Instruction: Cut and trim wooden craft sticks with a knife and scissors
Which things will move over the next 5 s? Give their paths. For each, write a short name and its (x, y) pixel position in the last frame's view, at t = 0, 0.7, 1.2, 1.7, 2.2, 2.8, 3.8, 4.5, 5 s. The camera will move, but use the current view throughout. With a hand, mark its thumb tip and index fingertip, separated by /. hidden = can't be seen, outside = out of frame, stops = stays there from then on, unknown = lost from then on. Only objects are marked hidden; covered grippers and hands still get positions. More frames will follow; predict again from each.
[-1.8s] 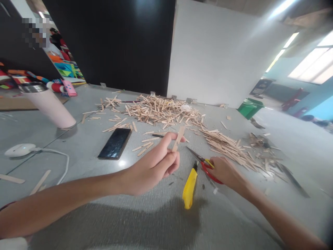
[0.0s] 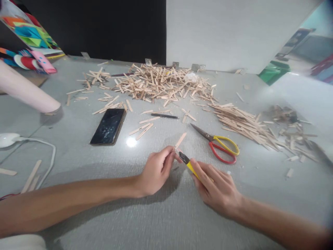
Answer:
wooden craft stick: (179, 142) (179, 141) (179, 140) (178, 139) (180, 139) (179, 140) (179, 140) (177, 134) (183, 138)
yellow utility knife: (193, 169) (194, 168) (195, 168) (199, 165) (200, 166) (198, 167) (197, 168) (199, 162) (204, 173)
left hand: (175, 153)/(179, 161) (174, 151)/(175, 162) (175, 149)/(175, 159) (174, 148)/(177, 155) (173, 151)/(178, 154) (172, 150)/(174, 157) (173, 150)/(175, 157) (174, 145)/(178, 147) (177, 142)/(182, 138)
right hand: (197, 173)/(193, 159) (195, 171)/(189, 155) (195, 169)/(188, 156) (199, 170)/(193, 151) (199, 170)/(193, 153) (196, 169)/(190, 154) (195, 171)/(188, 155) (202, 168)/(198, 150) (226, 153)/(217, 151)

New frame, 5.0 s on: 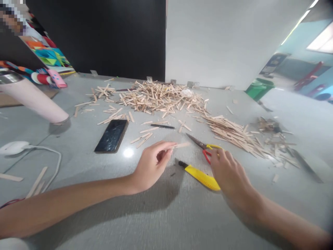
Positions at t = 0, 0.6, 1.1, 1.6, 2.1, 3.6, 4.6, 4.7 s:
wooden craft stick: (178, 146) (163, 113) (184, 135) (185, 140) (185, 139) (183, 130) (185, 134) (185, 134)
scissors with red and yellow handles: (207, 149) (216, 147) (216, 188) (218, 189) (216, 189) (216, 181) stops
left hand: (173, 149)/(178, 146) (168, 127)/(170, 140) (176, 145)/(174, 164) (176, 147)/(166, 173) (176, 147)/(176, 168) (178, 137)/(181, 156) (179, 142)/(179, 163) (176, 143)/(173, 161)
right hand: (217, 160)/(210, 159) (206, 150)/(212, 161) (210, 199)/(210, 191) (208, 197)/(210, 187) (201, 189)/(211, 198) (200, 183)/(216, 195) (199, 179)/(223, 195) (197, 181)/(220, 196)

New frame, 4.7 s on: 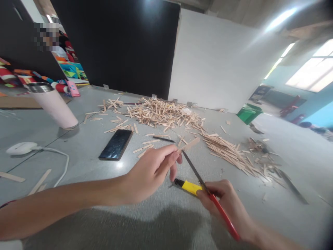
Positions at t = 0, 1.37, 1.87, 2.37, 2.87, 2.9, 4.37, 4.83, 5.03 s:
wooden craft stick: (187, 147) (189, 149) (189, 148) (191, 148) (187, 143) (187, 143) (180, 147) (180, 149) (180, 151)
left hand: (179, 153)/(176, 168) (183, 152)/(179, 165) (183, 153)/(181, 167) (185, 154)/(181, 173) (181, 148)/(182, 164) (181, 149)/(182, 164) (184, 160)/(183, 157) (180, 161)/(183, 158) (177, 165)/(182, 157)
right hand: (194, 190)/(214, 206) (197, 191)/(217, 206) (197, 189)/(217, 205) (196, 190)/(216, 208) (196, 192)/(207, 204) (197, 192)/(207, 204) (204, 197)/(205, 212) unknown

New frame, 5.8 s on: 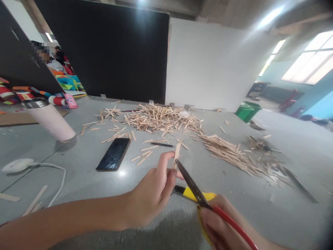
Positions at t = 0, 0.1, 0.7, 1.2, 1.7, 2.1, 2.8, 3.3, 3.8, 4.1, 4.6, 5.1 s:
right hand: (197, 207)/(216, 242) (200, 208)/(215, 243) (196, 204)/(212, 234) (202, 207)/(211, 236) (200, 210)/(215, 243) (195, 207)/(211, 242) (195, 212)/(197, 221) (196, 212)/(205, 237) (194, 209)/(205, 236) (193, 208)/(208, 237) (198, 207)/(210, 241) (193, 203)/(212, 240)

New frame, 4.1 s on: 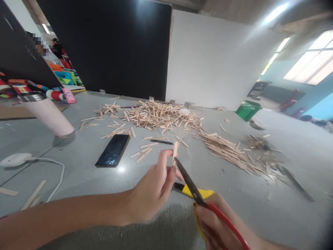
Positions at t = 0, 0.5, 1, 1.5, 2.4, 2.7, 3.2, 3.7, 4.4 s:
left hand: (176, 166)/(178, 159) (179, 166)/(181, 162) (177, 165)/(180, 161) (170, 166)/(176, 161) (173, 163)/(176, 164) stops
right hand: (192, 204)/(207, 233) (198, 203)/(209, 237) (193, 200)/(210, 236) (191, 192)/(207, 231) (193, 198)/(215, 237) (192, 198)/(214, 237) (192, 197)/(213, 235) (190, 203)/(210, 231) (192, 195)/(212, 233)

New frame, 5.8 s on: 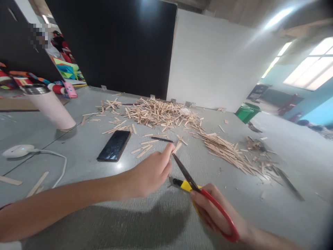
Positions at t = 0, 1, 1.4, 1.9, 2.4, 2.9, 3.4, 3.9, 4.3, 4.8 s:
wooden craft stick: (176, 149) (175, 143) (174, 139) (174, 137) (180, 144) (181, 149) (183, 150) (182, 149) (176, 145) (174, 148)
scissors with red and yellow handles: (200, 192) (198, 174) (198, 171) (198, 173) (203, 193) (203, 193) (202, 192) (202, 193) (206, 182) (208, 202)
yellow utility knife: (188, 187) (193, 173) (203, 171) stops
left hand: (171, 161)/(173, 162) (171, 139)/(166, 156) (174, 150)/(177, 144) (175, 149)/(178, 150) (177, 155)/(184, 152) (176, 157)/(186, 154) (177, 159)/(187, 157) (178, 158)/(184, 159) (176, 154)/(179, 155) (177, 159)/(177, 158)
right hand: (189, 190)/(208, 221) (186, 171)/(199, 187) (187, 170)/(201, 182) (188, 176)/(201, 186) (191, 192)/(204, 207) (190, 193)/(209, 206) (189, 194)/(209, 206) (190, 193)/(210, 205) (195, 182)/(206, 202) (203, 205)/(206, 214)

